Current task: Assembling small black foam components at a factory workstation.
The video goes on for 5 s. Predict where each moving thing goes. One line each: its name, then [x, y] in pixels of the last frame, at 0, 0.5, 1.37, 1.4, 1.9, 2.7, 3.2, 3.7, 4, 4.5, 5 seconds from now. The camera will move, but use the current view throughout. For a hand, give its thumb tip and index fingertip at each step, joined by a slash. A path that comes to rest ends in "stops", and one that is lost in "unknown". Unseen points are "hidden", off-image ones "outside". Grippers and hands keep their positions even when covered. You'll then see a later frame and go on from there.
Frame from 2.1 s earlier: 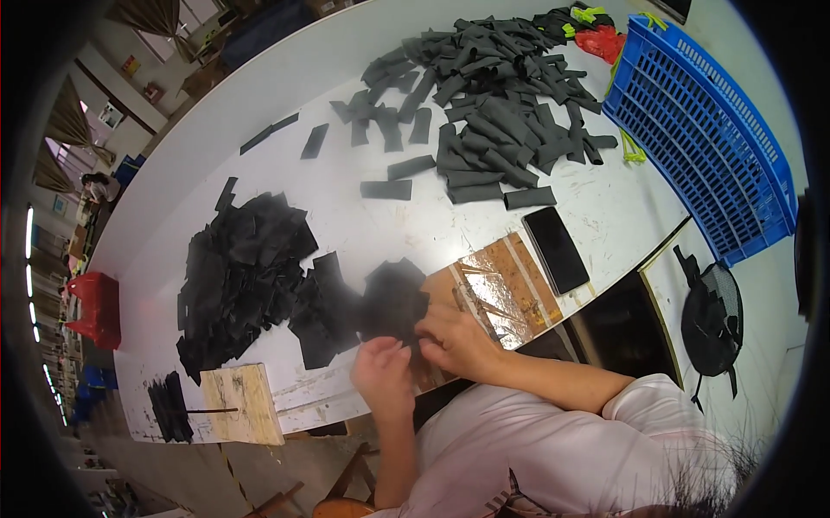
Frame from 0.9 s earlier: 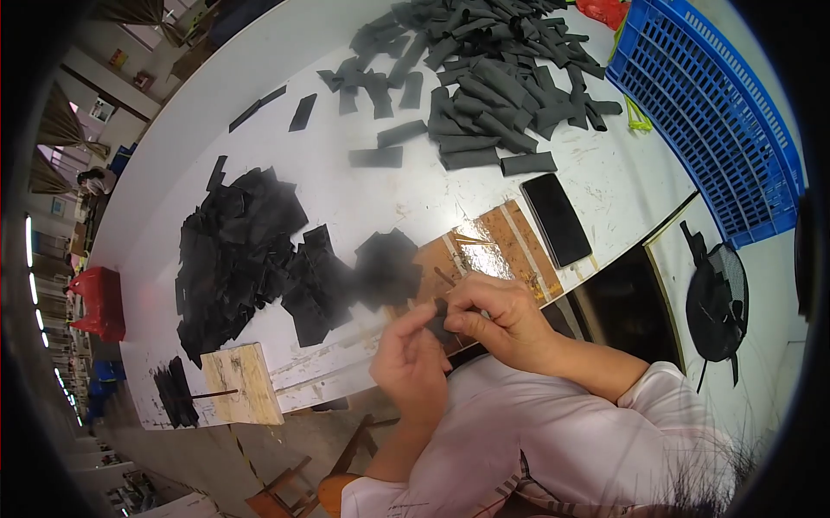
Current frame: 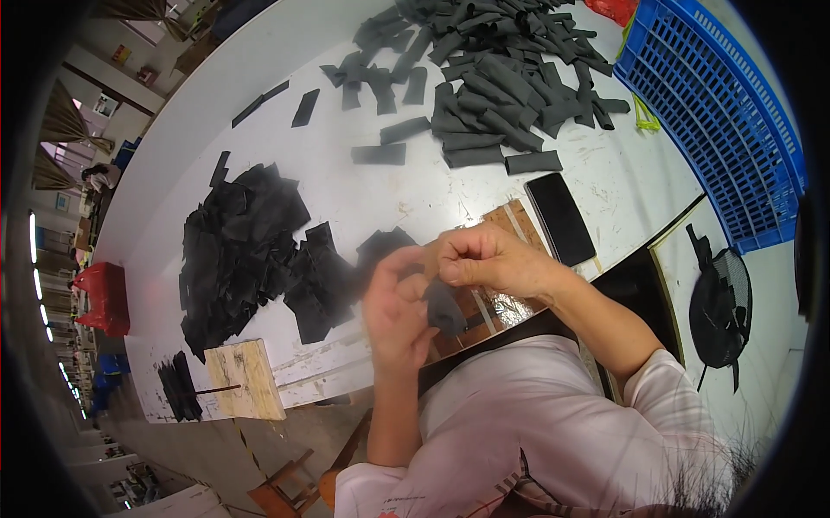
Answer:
black fabric sleeve: [444, 307] [436, 283] [446, 286] [438, 285] hidden hidden hidden hidden hidden hidden hidden
black fabric sleeve: hidden hidden hidden hidden [323, 241] [383, 301] [392, 307] [395, 327] [405, 331] [416, 319] [441, 349]
left hand: [428, 293]/[426, 253] [433, 290]/[422, 266] [421, 286]/[426, 276] [405, 287]/[414, 278] [320, 239]/[307, 238] [346, 316]/[346, 294] [379, 335]/[376, 322] [395, 336]/[387, 328] [400, 341]/[386, 324] [411, 333]/[402, 318] [425, 365]/[431, 317]
right hand: [442, 271]/[452, 283] [450, 276]/[453, 263] [468, 284]/[465, 277] [465, 286]/[464, 277] [479, 171]/[472, 194] [388, 279]/[379, 285] [395, 283]/[388, 293] [409, 337]/[404, 322] [423, 328]/[420, 322] [427, 320]/[431, 326] [435, 314]/[437, 322]

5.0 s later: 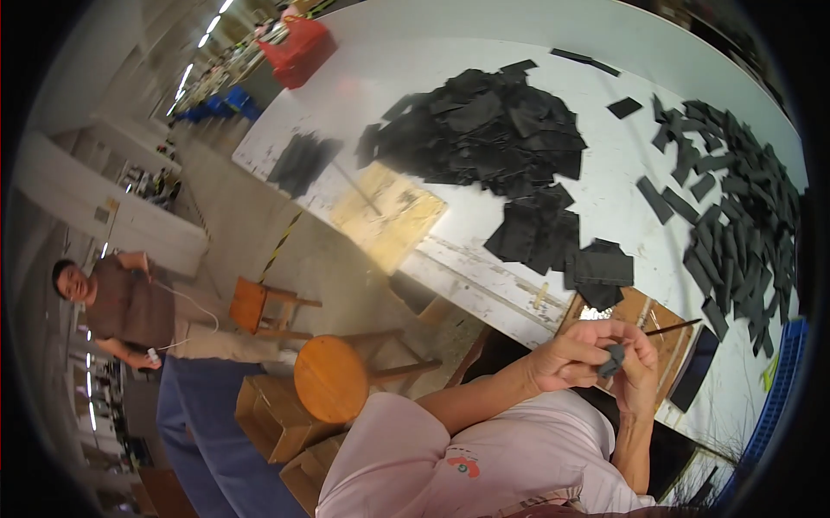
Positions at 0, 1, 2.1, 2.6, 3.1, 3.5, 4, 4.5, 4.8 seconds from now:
black fabric sleeve: [611, 360] [624, 348] [577, 357] [590, 344] [589, 338] [590, 340] [590, 361] [567, 320] [566, 319]
left hand: [606, 360]/[632, 335] [624, 343]/[629, 337] [580, 356]/[583, 336] [586, 299]/[601, 318] [585, 299]/[595, 312] [589, 310]/[598, 314] [593, 340]/[596, 344] [567, 306]/[567, 307] [566, 309]/[568, 307]
right hand: [629, 335]/[616, 341] [636, 337]/[634, 342] [615, 349]/[612, 353] [622, 339]/[619, 348] [619, 335]/[616, 344] [617, 335]/[614, 344] [652, 370]/[661, 376] [672, 365]/[698, 370] [681, 379]/[704, 381]

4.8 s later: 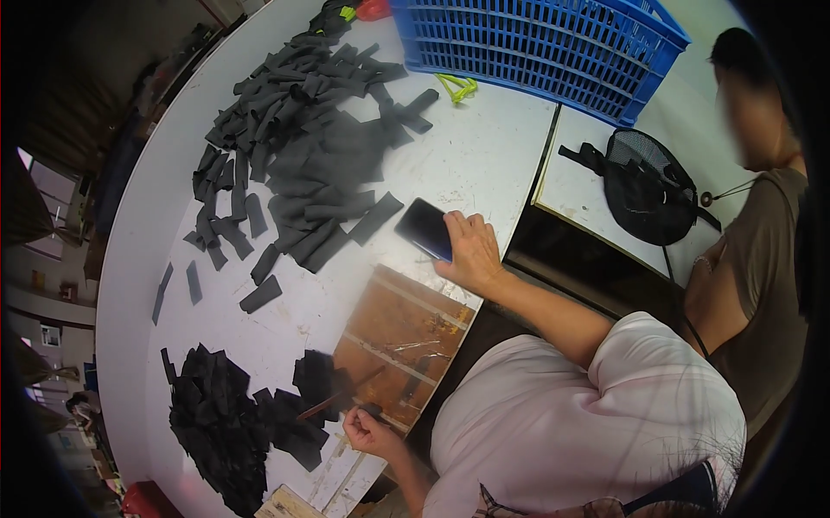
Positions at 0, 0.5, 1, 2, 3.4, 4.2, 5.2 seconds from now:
black fabric sleeve: [371, 412] [371, 413] [372, 413] [335, 392] [352, 375] [341, 385] [350, 369]
smartphone: [438, 237] [464, 204] stops
left hand: [360, 413]/[359, 410] [361, 414]/[360, 411] [360, 416]/[358, 413] [315, 395]/[305, 372] [341, 390]/[332, 381] [330, 401]/[320, 391] [352, 379]/[341, 370]
right hand: [444, 260]/[451, 220] [471, 220]/[482, 186] [434, 313]/[430, 304] [321, 374]/[339, 382] [339, 368]/[350, 368] [340, 369]/[350, 367] [372, 370]/[364, 368]

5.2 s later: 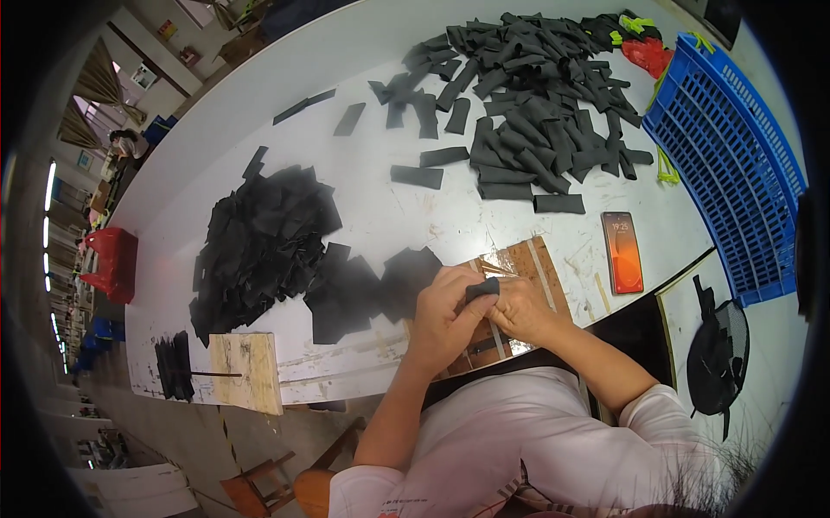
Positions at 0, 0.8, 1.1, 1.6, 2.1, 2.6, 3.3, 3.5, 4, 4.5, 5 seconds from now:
black fabric sleeve: [481, 290] [465, 300] [536, 123] hidden hidden hidden hidden hidden hidden hidden hidden
black fabric sleeve: hidden hidden [423, 274] [418, 287] [473, 344] [495, 364] [470, 308] [472, 306] [456, 330] [466, 306] [498, 352]
left hand: [488, 298]/[486, 284] [430, 294]/[442, 289] [410, 271]/[401, 259] [408, 279]/[404, 276] [435, 354]/[446, 326] [462, 357]/[466, 347] [438, 335]/[435, 331] [439, 325]/[433, 322] [447, 339]/[438, 319] [448, 339]/[441, 326] [489, 388]/[495, 350]
right hand: [487, 305]/[483, 299] [476, 310]/[488, 306] [505, 204]/[497, 225] [479, 346]/[484, 342] [484, 352]/[483, 344] [503, 361]/[506, 354] [458, 345]/[462, 341] [463, 333]/[469, 329] [461, 338]/[462, 331] [467, 338]/[467, 345] [506, 349]/[500, 353]

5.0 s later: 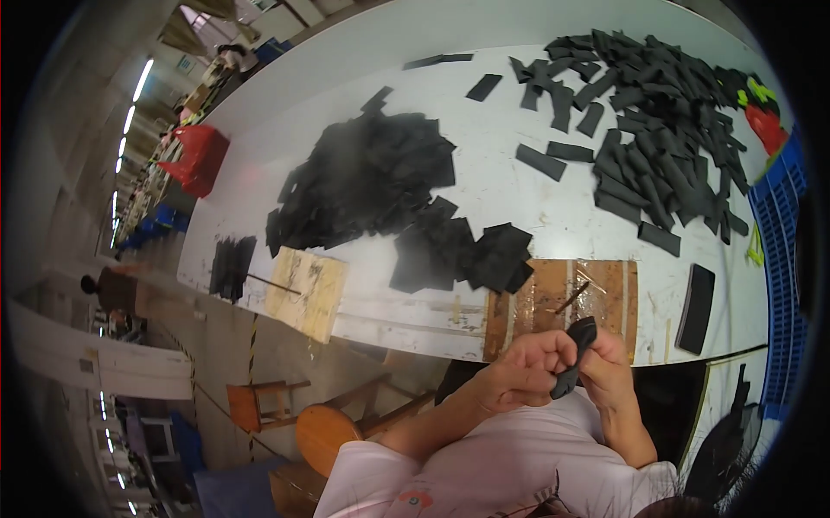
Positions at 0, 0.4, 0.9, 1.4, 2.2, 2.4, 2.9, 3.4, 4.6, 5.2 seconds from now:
black fabric sleeve: [575, 352] [595, 315] [578, 335] [572, 300] [562, 314] [577, 301] [565, 300] [557, 296] hidden hidden
black fabric sleeve: hidden hidden hidden hidden hidden hidden hidden hidden [516, 245] [523, 270]
left hand: [556, 382]/[573, 349] [566, 341]/[570, 319] [566, 339]/[563, 325] [544, 275]/[559, 269] [553, 310]/[558, 280] [568, 299]/[575, 282] [583, 299]/[583, 290] [548, 292]/[557, 281] [513, 247]/[503, 242] [522, 258]/[518, 259]
right hand: [580, 352]/[573, 354] [592, 335]/[589, 315] [588, 330]/[591, 338] [597, 272]/[594, 288] [564, 291]/[564, 301] [578, 296]/[583, 286] [573, 309]/[580, 301] [572, 311]/[581, 301] [534, 340]/[545, 346] [551, 354]/[556, 340]

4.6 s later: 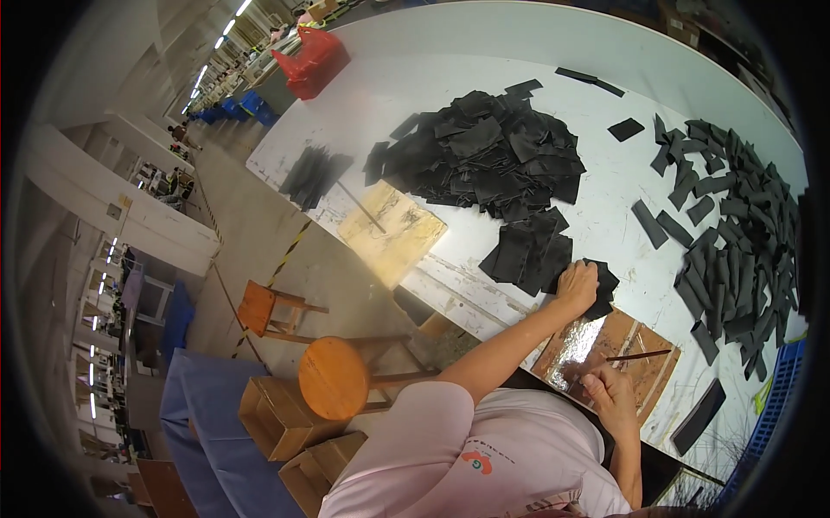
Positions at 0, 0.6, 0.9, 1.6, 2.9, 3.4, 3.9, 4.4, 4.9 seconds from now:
black fabric sleeve: [598, 285] [602, 312] [590, 397] [616, 397] [611, 398] [612, 396] [651, 368] [648, 357] [640, 356]
left hand: [595, 285]/[589, 277] [606, 302]/[602, 301] [614, 388]/[625, 383] [613, 363]/[618, 366] [603, 377]/[608, 376] [599, 375]/[608, 372] [639, 368]/[638, 364] [634, 372]/[638, 368] [630, 370]/[636, 365]
right hand: [588, 376]/[589, 385] [601, 395]/[611, 386] [589, 412]/[607, 386] [626, 395]/[628, 392] [614, 394]/[612, 396] [615, 391]/[613, 389] [648, 382]/[659, 375] [646, 375]/[648, 372] [638, 380]/[641, 376]

